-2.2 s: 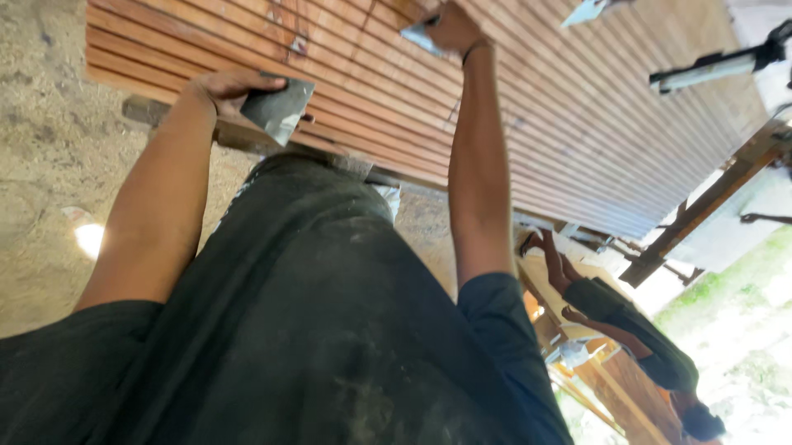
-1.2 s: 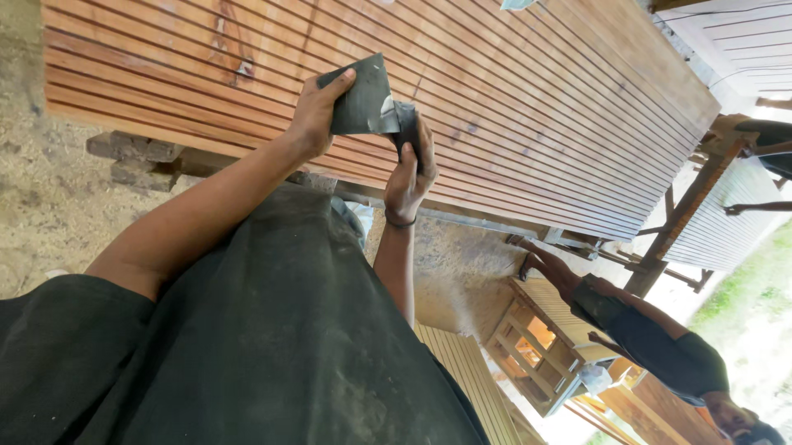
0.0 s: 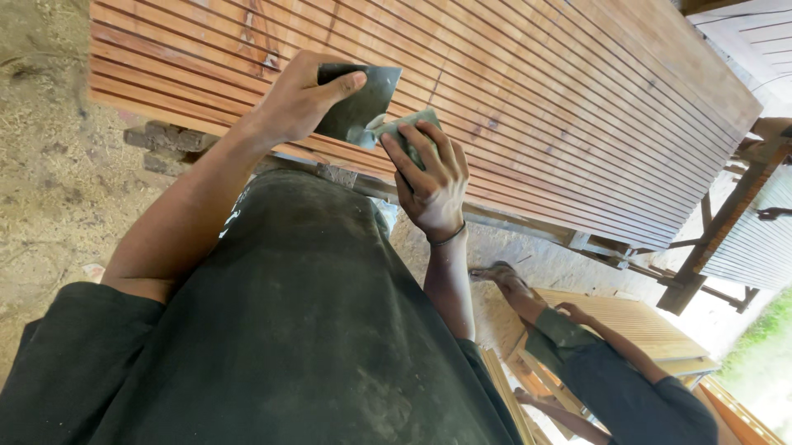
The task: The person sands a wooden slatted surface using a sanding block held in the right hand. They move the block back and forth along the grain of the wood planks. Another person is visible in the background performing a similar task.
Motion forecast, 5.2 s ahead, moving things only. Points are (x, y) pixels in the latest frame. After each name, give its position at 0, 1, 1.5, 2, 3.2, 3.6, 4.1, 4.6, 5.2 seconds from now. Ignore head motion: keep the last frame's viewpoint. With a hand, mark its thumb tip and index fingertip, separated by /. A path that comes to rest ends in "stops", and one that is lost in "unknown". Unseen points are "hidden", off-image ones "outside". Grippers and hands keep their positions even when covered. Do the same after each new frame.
dark metal scraper with putty smear: (358, 103) (291, 98) (295, 87) (297, 98) (297, 94) (297, 90) (301, 95) (301, 99) (296, 102)
gray-green metal scraper: (410, 137) (401, 37) (399, 25) (407, 25) (404, 25) (409, 30) (415, 10) (406, 28) (406, 24)
left hand: (363, 72)/(349, 93) (290, 74)/(305, 84) (296, 67)/(308, 84) (295, 76)/(307, 83) (295, 72)/(308, 80) (299, 73)/(314, 89) (300, 73)/(310, 81) (299, 76)/(304, 80) (297, 86)/(318, 97)
right hand: (396, 159)/(383, 131) (397, 41)/(395, 25) (397, 36)/(396, 20) (408, 19)/(402, 20) (403, 22)/(403, 21) (408, 30)/(407, 24) (417, 15)/(408, 2) (413, 34)/(404, 17) (413, 28)/(408, 26)

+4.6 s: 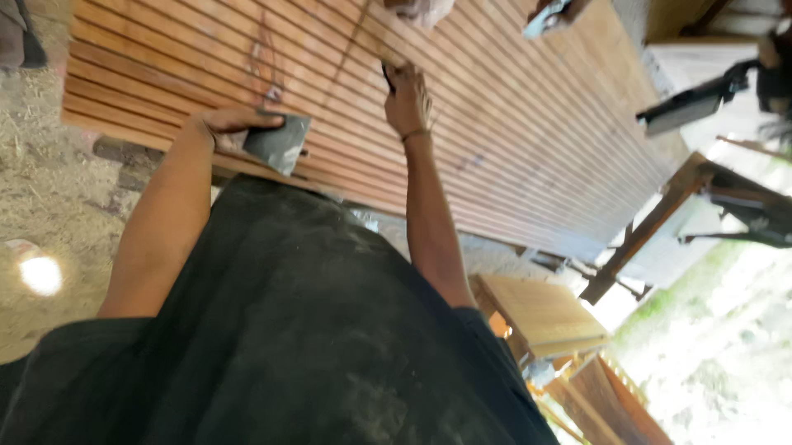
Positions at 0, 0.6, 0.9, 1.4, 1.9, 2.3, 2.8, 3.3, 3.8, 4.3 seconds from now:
dark metal scraper with putty smear: (278, 142) (276, 152) (279, 153) (282, 162) (278, 155) (280, 162) (274, 162) (329, 145) (322, 150) (310, 166)
gray-green metal scraper: (390, 77) (387, 67) (386, 69) (391, 80) (397, 72) (400, 91) (355, 106) (394, 170) (386, 214) (383, 224)
left hand: (277, 122)/(280, 121) (278, 137)/(298, 144) (279, 135)/(294, 139) (281, 137)/(292, 142) (278, 137)/(293, 142) (279, 140)/(292, 145) (278, 140)/(290, 140) (321, 127)/(316, 127) (299, 130)/(320, 118) (310, 140)/(300, 161)
right hand: (396, 83)/(388, 66) (395, 72)/(388, 69) (394, 72)/(389, 65) (397, 69)/(394, 62) (400, 73)/(399, 65) (405, 88)/(398, 75) (360, 105)/(358, 94) (398, 179)/(401, 157) (391, 220)/(383, 201) (372, 238)/(368, 218)

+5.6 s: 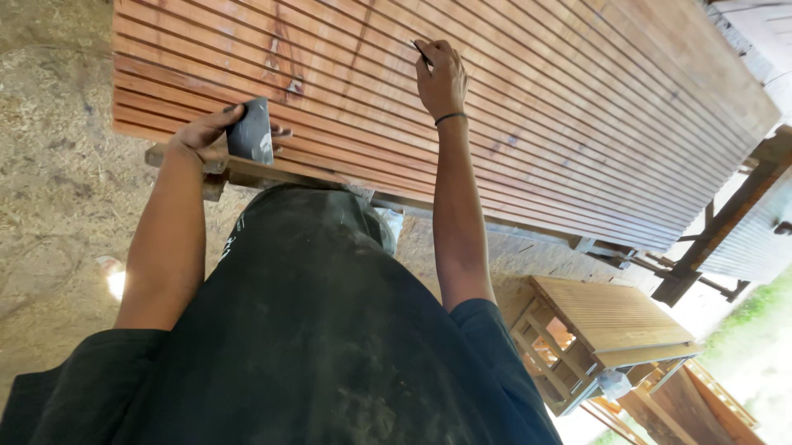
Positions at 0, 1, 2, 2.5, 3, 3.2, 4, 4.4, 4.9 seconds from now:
dark metal scraper with putty smear: (250, 132) (259, 140) (254, 154) (256, 162) stops
gray-green metal scraper: (422, 54) hidden (443, 51) (398, 112) (389, 94) (389, 88) (391, 89) (398, 76) (400, 61)
left hand: (240, 105)/(267, 111) (254, 120)/(277, 126) (248, 127)/(273, 131) (254, 134)/(280, 145) (252, 140)/(277, 152) (252, 140)/(277, 156) (251, 135)/(278, 149) (255, 137)/(279, 151) (250, 140)/(270, 152)
right hand: (420, 56)/(417, 42) (432, 42)/(441, 42) (448, 45)/(437, 34) (417, 109)/(409, 98) (406, 99)/(398, 86) (406, 86)/(399, 79) (407, 92)/(400, 88) (413, 77)/(404, 75) (414, 59)/(403, 59)

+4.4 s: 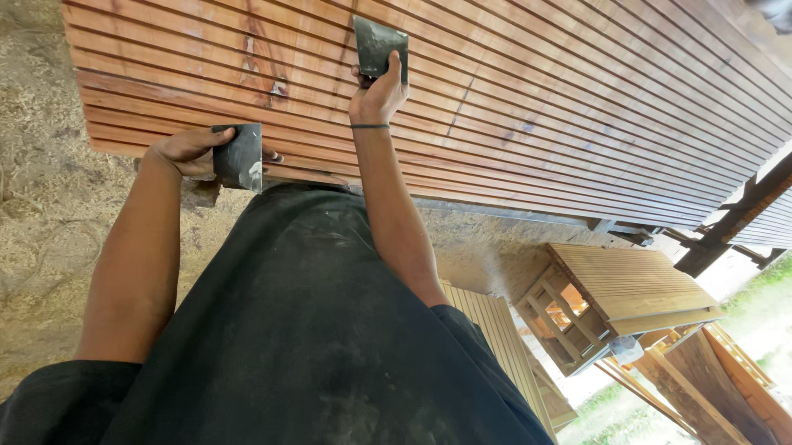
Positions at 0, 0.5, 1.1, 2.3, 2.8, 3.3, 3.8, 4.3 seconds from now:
dark metal scraper with putty smear: (238, 156) (238, 154) (235, 151) (337, 152) (316, 159) (260, 128) (258, 156) (265, 156)
gray-green metal scraper: (381, 51) (382, 33) (379, 46) (382, 206) (394, 208) (350, 179) (356, 146) (353, 127)
left hand: (233, 129)/(262, 142) (232, 132)/(255, 143) (230, 131)/(259, 146) (317, 128)/(319, 124) (313, 142)/(325, 140) (248, 108)/(261, 103) (255, 132)/(269, 141) (261, 130)/(275, 138)
right hand: (397, 50)/(387, 48) (397, 30)/(385, 31) (392, 51)/(386, 46) (384, 208)/(380, 181) (383, 224)/(372, 206) (355, 182)/(347, 163) (372, 148)/(361, 133) (370, 127)/(360, 116)

